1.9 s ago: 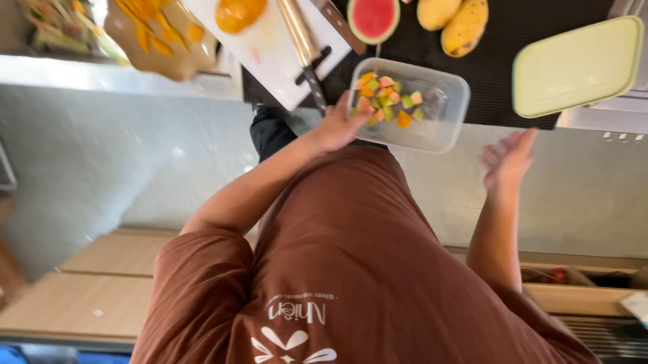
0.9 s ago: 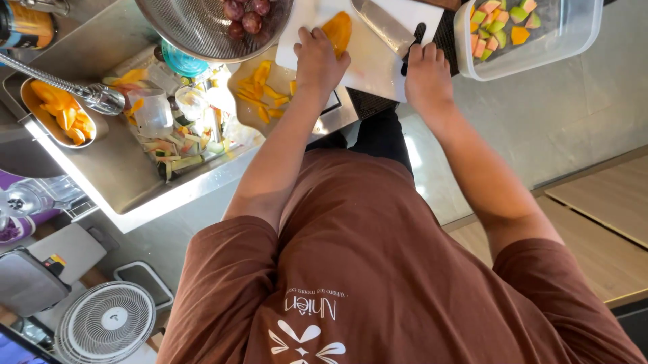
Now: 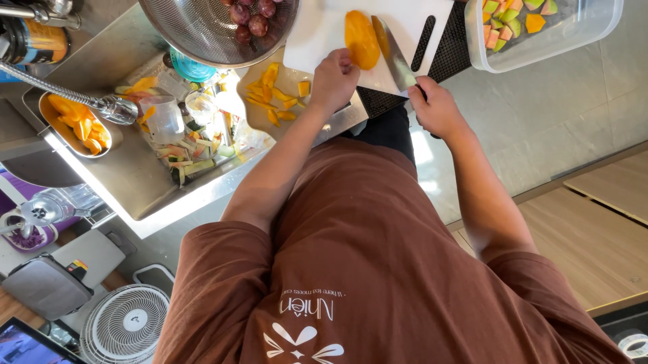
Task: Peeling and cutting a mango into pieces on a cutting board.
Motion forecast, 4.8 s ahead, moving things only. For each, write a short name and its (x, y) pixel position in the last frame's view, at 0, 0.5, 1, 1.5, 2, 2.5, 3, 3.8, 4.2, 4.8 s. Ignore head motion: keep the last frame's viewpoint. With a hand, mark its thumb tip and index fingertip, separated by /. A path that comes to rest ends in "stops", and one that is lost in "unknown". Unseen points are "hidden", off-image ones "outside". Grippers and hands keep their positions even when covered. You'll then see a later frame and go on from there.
black-handled kitchen knife: (405, 79) (398, 68) (381, 77) (366, 81) (360, 84) (372, 76) (391, 89) (384, 61) (382, 72) (377, 80)
peeled mango piece: (361, 39) (365, 48) (364, 53) (360, 57) (349, 49) outside outside (321, 41) (323, 55) (326, 63)
left hand: (355, 65)/(348, 50) (357, 80)/(352, 61) (361, 76)/(350, 47) (367, 85)/(356, 52) (367, 80)/(356, 44) (366, 36)/outside outside (330, 70)/(325, 39) (312, 90)/(323, 67) (307, 89)/(300, 72)
right hand: (413, 87)/(415, 89) (401, 88)/(408, 77) (389, 96)/(398, 94) (380, 98)/(383, 92) (393, 118)/(395, 111) (410, 116)/(413, 115) (419, 120)/(427, 121) (384, 85)/(392, 81) (383, 93)/(387, 86) (383, 95)/(382, 82)

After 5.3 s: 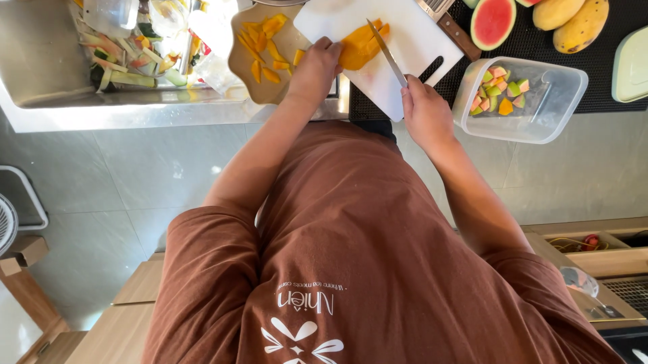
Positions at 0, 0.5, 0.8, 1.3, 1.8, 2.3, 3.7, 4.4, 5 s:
black-handled kitchen knife: (399, 74) (389, 74) (409, 68) (402, 73) (400, 63) (404, 57) (417, 75) (386, 50) (382, 44)
peeled mango piece: (362, 45) (363, 44) (368, 41) (379, 43) (386, 43) (400, 37) (409, 33) (404, 33) (403, 31)
left hand: (339, 69)/(339, 52) (341, 69)/(344, 41) (356, 76)/(357, 28) (369, 79)/(365, 37) (375, 80)/(371, 35) (382, 70)/(395, 20) (392, 60)/(402, 12) (368, 49)/(373, 25) (369, 48)/(375, 32)
right hand: (404, 90)/(407, 79) (395, 92)/(395, 79) (412, 87)/(415, 75) (403, 91)/(407, 79) (399, 79)/(404, 67) (402, 78)/(410, 64) (409, 100)/(414, 102) (378, 88)/(393, 69) (369, 78)/(386, 60)

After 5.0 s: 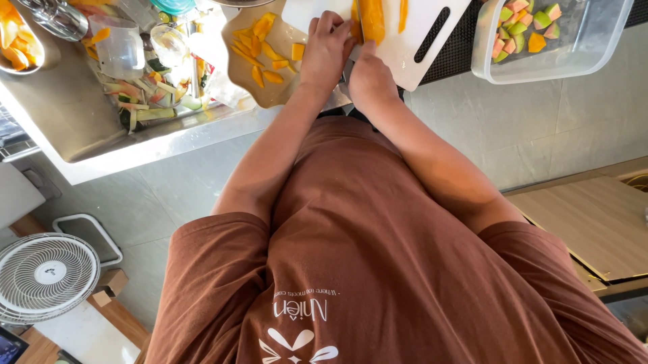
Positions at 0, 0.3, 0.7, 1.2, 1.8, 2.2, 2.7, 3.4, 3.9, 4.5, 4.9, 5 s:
black-handled kitchen knife: (363, 32) (369, 67) (390, 93) (419, 102) (414, 93) (414, 89) (429, 97) (381, 99) (432, 86) (435, 86) (426, 50) (427, 51)
peeled mango piece: (372, 19) (371, 23) (362, 32) (362, 32) (362, 32) (362, 32) (362, 32) (362, 32) (371, 29) (382, 26) stops
thin mango strip: (403, 14) (403, 14) (403, 14) (403, 14) (403, 14) (403, 14) (400, 22) (333, 38) hidden hidden hidden hidden
thin mango strip: (355, 20) (355, 21) (352, 18) (349, 18) (343, 51) hidden hidden hidden hidden hidden hidden hidden
left hand: (351, 41)/(352, 23) (351, 35)/(349, 19) (355, 26)/outside (346, 29)/outside (335, 63)/(331, 56) (273, 79)/(262, 64) (400, 40)/(394, 20) (334, 60)/(332, 46) (389, 48)/(350, 7) (345, 52)/outside (364, 57)/(357, 20) (373, 55)/(361, 19)
right hand: (358, 70)/(372, 48) (373, 106)/(383, 83) (397, 126)/(405, 118) (422, 116)/(429, 116) (419, 109)/(425, 110) (418, 103)/(423, 104) (429, 105)/(427, 112) (392, 105)/(400, 108) (438, 98)/(443, 105) (435, 100)/(439, 100) (430, 70)/(432, 59) (431, 69)/(432, 58)

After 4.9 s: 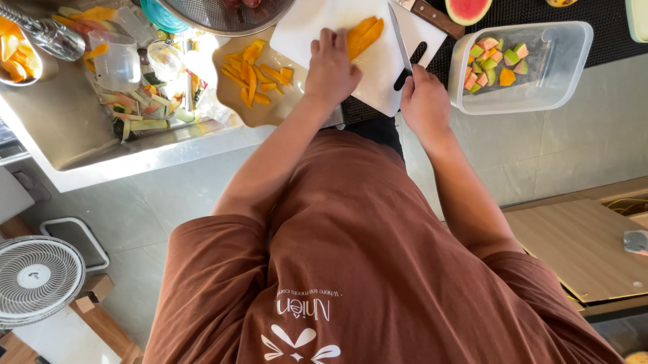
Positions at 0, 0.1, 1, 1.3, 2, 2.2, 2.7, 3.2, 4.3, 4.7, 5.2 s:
black-handled kitchen knife: (406, 61) (407, 61) (397, 62) (389, 59) (399, 57) (402, 56) (398, 56) (385, 53) (392, 99) (384, 55) (377, 53)
peeled mango piece: (362, 36) (366, 34) (368, 31) (366, 30) (363, 29) (362, 29) (362, 29) (372, 24) stops
left hand: (349, 65)/(342, 31) (357, 64)/(346, 30) (351, 55)/(351, 23) (355, 52)/(349, 19) (345, 56)/(334, 15) (331, 61)/(326, 30) (337, 56)/(335, 29) (361, 47)/(361, 15) (362, 44)/(361, 17) (359, 47)/(363, 21) (354, 45)/(363, 21)
right hand: (410, 79)/(412, 70) (411, 79)/(412, 68) (400, 82)/(402, 71) (389, 80)/(397, 68) (397, 78)/(403, 65) (401, 78)/(408, 68) (397, 79)/(402, 70) (385, 77)/(392, 66) (396, 115)/(401, 113) (384, 81)/(391, 74) (377, 82)/(384, 72)

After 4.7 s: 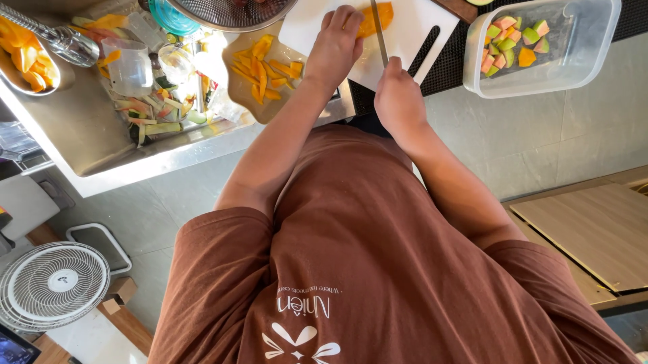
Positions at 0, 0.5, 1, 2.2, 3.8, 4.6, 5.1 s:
black-handled kitchen knife: (383, 51) (376, 49) (368, 30) (362, 58) (402, 91) (389, 93) (389, 92)
peeled mango piece: (375, 19) (374, 17) (374, 18) (365, 27) (377, 21) (376, 47) (381, 44)
left hand: (358, 44)/(360, 17) (353, 43)/(360, 17) (355, 41)/(361, 14) (345, 47)/(347, 17) (367, 38)/(371, 12) (359, 61)/(381, 41) (378, 55)/(388, 33)
right hand: (385, 77)/(391, 70) (378, 78)/(385, 68) (369, 56)/(376, 39) (365, 89)/(372, 71) (402, 109)/(404, 99) (394, 115)/(391, 108) (395, 116)/(390, 107)

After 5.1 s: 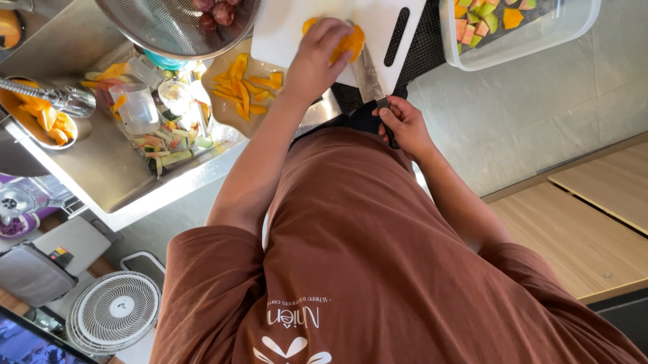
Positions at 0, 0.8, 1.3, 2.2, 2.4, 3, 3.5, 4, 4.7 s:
black-handled kitchen knife: (374, 86) (534, 70) (535, 68) (364, 88) (364, 86) (389, 78) (521, 69) (528, 70) (567, 121)
peeled mango piece: (349, 42) (525, 13) stops
bunch of mango chunks: (310, 25) (325, 50) (332, 55) (343, 51) (349, 48) (383, 26) outside stops
left hand: (348, 54)/(351, 31) (336, 71)/(310, 16) (335, 73)/(336, 34) (333, 75)/(339, 35) (336, 72)/(345, 37) (342, 79)/(338, 44) (336, 68)/(347, 58) (347, 58)/(347, 47) outside
right hand: (383, 109)/(378, 101) (529, 104)/(533, 92) (534, 102)/(547, 92) (375, 114)/(372, 111) (376, 111)/(372, 106) (401, 110)/(397, 103) (510, 101)/(527, 93) (515, 105)/(522, 100) (544, 153)/(545, 149)

